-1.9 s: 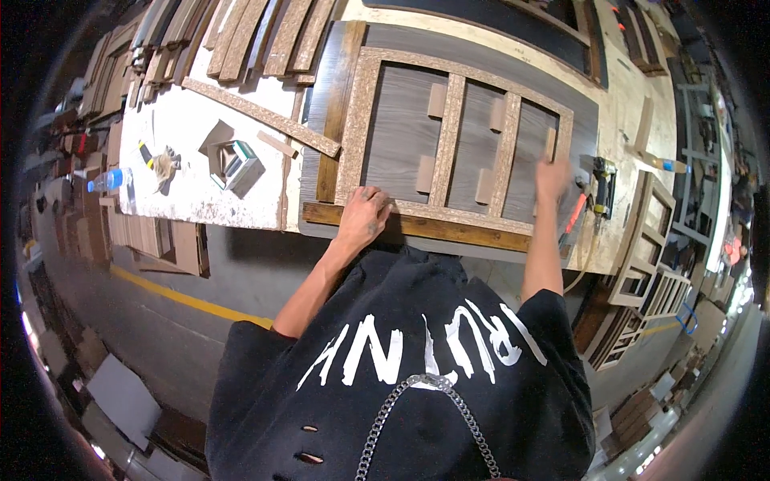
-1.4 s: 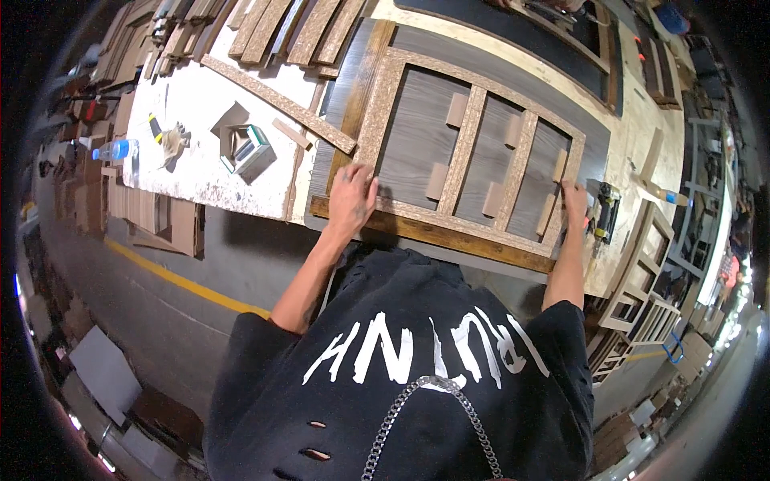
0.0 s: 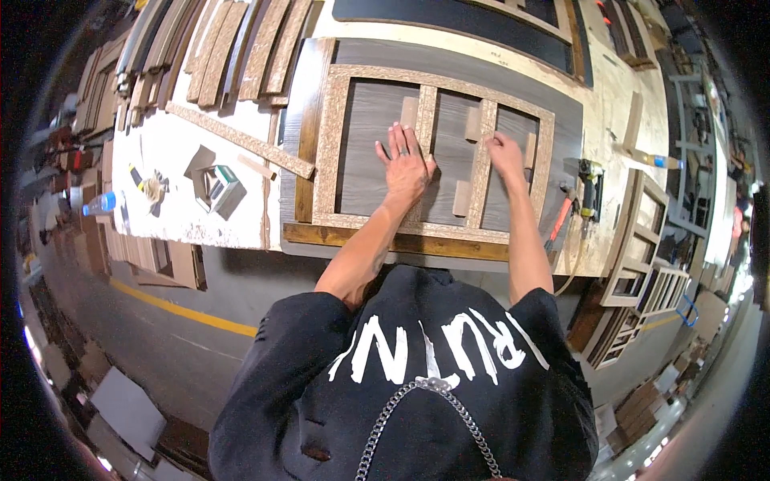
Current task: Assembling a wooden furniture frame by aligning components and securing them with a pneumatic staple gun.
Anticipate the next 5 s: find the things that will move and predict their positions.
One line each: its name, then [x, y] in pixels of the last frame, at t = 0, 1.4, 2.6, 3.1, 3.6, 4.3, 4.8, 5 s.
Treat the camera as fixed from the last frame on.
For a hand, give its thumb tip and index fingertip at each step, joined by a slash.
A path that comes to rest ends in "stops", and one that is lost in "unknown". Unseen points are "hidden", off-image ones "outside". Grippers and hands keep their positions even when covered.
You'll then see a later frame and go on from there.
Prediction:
left hand: [432, 159]/[406, 128] [484, 167]/[464, 123] [480, 107]/[483, 92] [491, 101]/[494, 98] [491, 113]/[482, 86] [496, 141]/[479, 89] [483, 131]/[476, 84] [485, 131]/[478, 84]
right hand: [487, 137]/[490, 142] [542, 173]/[539, 163] [546, 174]/[561, 189] [560, 198]/[564, 206] [535, 203]/[549, 210] stops

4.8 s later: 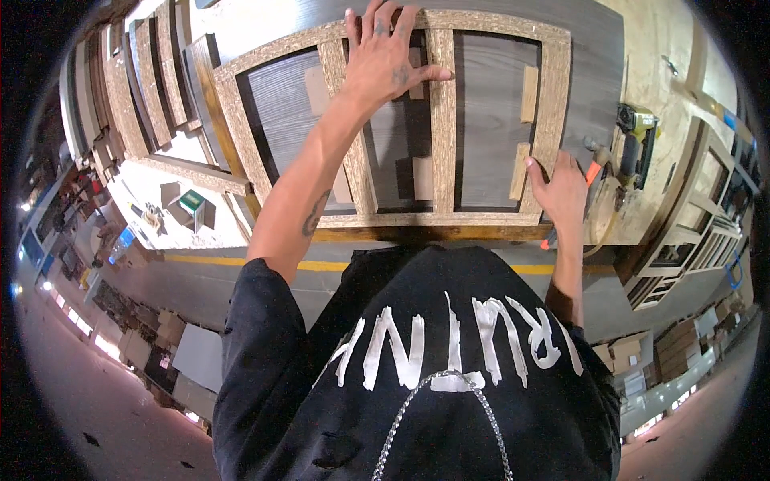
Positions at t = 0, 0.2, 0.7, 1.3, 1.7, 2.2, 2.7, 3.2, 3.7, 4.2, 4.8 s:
yellow and black pneumatic staple gun: [635, 138] [635, 138] [635, 138] [635, 138] [635, 138] [635, 138] [635, 138] [632, 131] [672, 129] [534, 46] [530, 46]
left hand: [441, 71]/[410, 4] [443, 71]/[412, 4] [447, 72]/[415, 6] [459, 76]/[422, 8] [465, 80]/[441, 8] [465, 79]/[438, 9] [462, 79]/[433, 8] [462, 82]/[434, 10] [469, 79]/[442, 9] [464, 75]/[441, 9] [462, 73]/[438, 7]
right hand: [529, 160]/[556, 161] [533, 161]/[559, 163] [618, 141]/[647, 136] [558, 116]/[571, 117] [550, 117]/[567, 126] [548, 120]/[567, 122] [546, 122]/[567, 120] [606, 134]/[627, 122] [655, 122]/[666, 114] [532, 57]/[522, 35] [533, 66]/[523, 40]

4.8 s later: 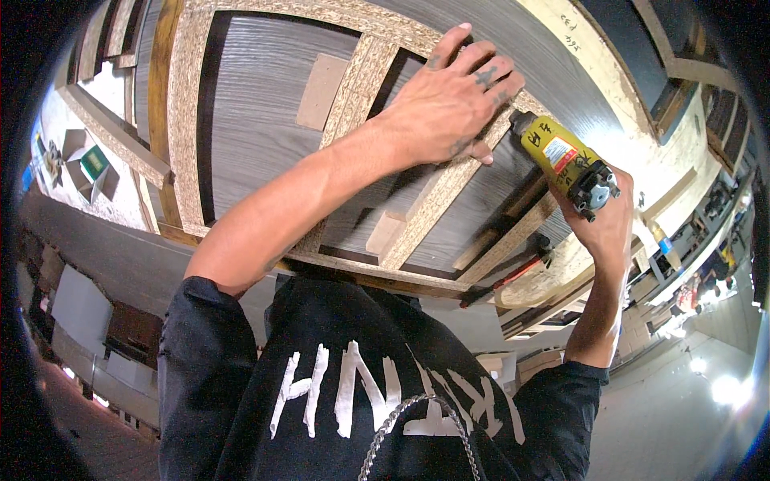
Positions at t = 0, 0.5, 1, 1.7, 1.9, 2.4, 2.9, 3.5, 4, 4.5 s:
yellow and black pneumatic staple gun: [565, 164] [566, 159] [556, 152] [561, 259] [558, 252] stops
left hand: [485, 146]/[517, 73] [487, 146]/[516, 74] [486, 145]/[512, 68] [390, 245]/[401, 219] [351, 239]/[357, 218] [361, 235]/[382, 228] [444, 217]/[465, 186] [437, 216]/[458, 182] stops
right hand: [562, 192]/[569, 163] [560, 189]/[566, 159] [553, 183]/[560, 154] [547, 266]/[560, 261] [516, 244]/[534, 235] [512, 223]/[524, 220] [505, 234]/[523, 225] [441, 266]/[493, 244] [458, 272]/[502, 254] [497, 269]/[507, 252]

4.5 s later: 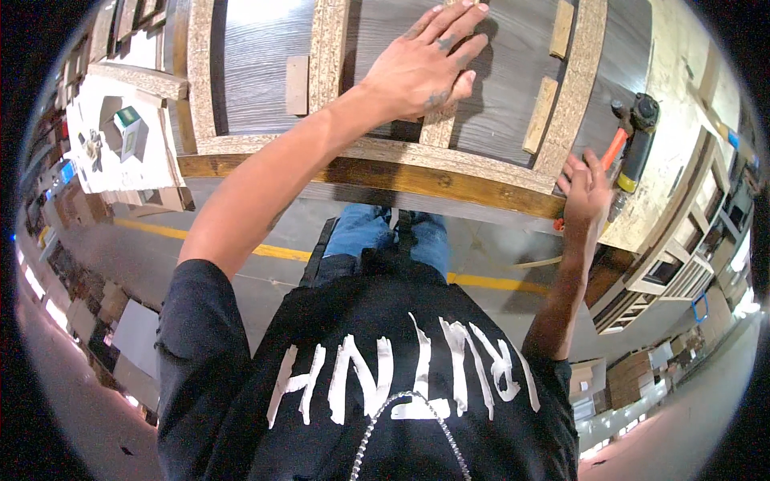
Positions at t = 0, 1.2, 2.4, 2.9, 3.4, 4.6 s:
yellow and black pneumatic staple gun: [639, 137] [643, 128] [493, 206] [491, 203] [485, 202] [644, 151]
left hand: [475, 79]/[481, 33] [479, 75]/[485, 31] [480, 71]/[488, 30] [481, 71]/[489, 31] [481, 75]/[488, 33] [325, 137]/[330, 110]
right hand: [579, 166]/[584, 151] [632, 135]/[644, 139] [505, 220]/[502, 182] [495, 228]/[500, 183] [491, 226]/[496, 179] [622, 158]/[637, 155]

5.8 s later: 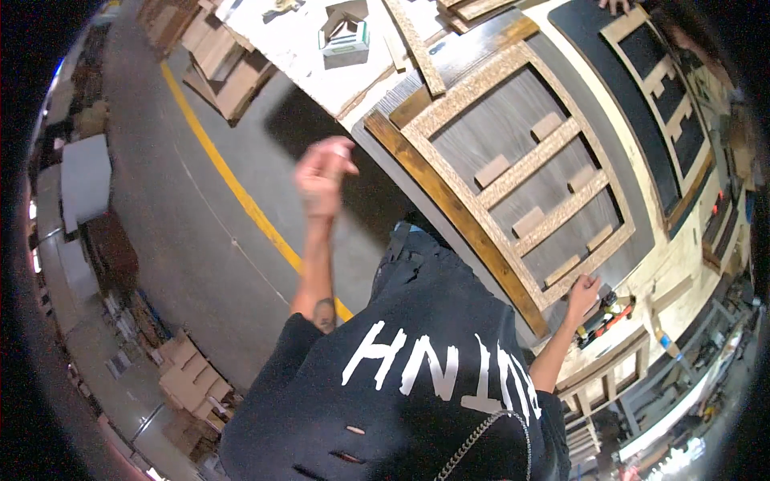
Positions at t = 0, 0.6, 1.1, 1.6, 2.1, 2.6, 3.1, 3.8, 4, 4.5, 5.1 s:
right hand: [585, 274]/[595, 277] [598, 266]/[596, 280] [591, 251]/[592, 265] [624, 242]/[618, 248] [630, 242]/[626, 267] [621, 229]/[620, 253] [617, 222]/[620, 247] [616, 221]/[620, 247] [617, 225]/[621, 247] [613, 228]/[619, 247] [613, 229]/[621, 246]

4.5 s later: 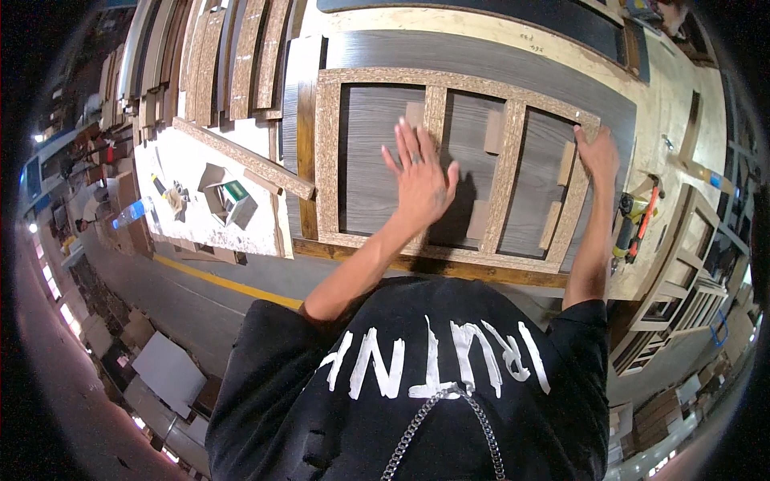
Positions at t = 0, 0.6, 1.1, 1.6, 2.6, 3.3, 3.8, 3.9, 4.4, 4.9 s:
yellow and black pneumatic staple gun: [628, 219] [628, 219] [628, 219] [638, 221] [492, 98] [455, 85] [448, 83] [450, 83] [444, 77] [431, 82]
left hand: [453, 163]/[418, 128] [448, 109]/[420, 67] [446, 112]/[416, 69] [453, 112]/[428, 70] [455, 113]/[425, 70] [458, 117]/[422, 68] stops
right hand: [576, 127]/[599, 136] [578, 128]/[601, 133] [586, 143]/[597, 139] [622, 227]/[646, 230] [520, 131]/[518, 108] [497, 113]/[496, 98] [496, 111]/[490, 92] [497, 112]/[492, 93] [495, 110]/[490, 88] [486, 109]/[478, 90]

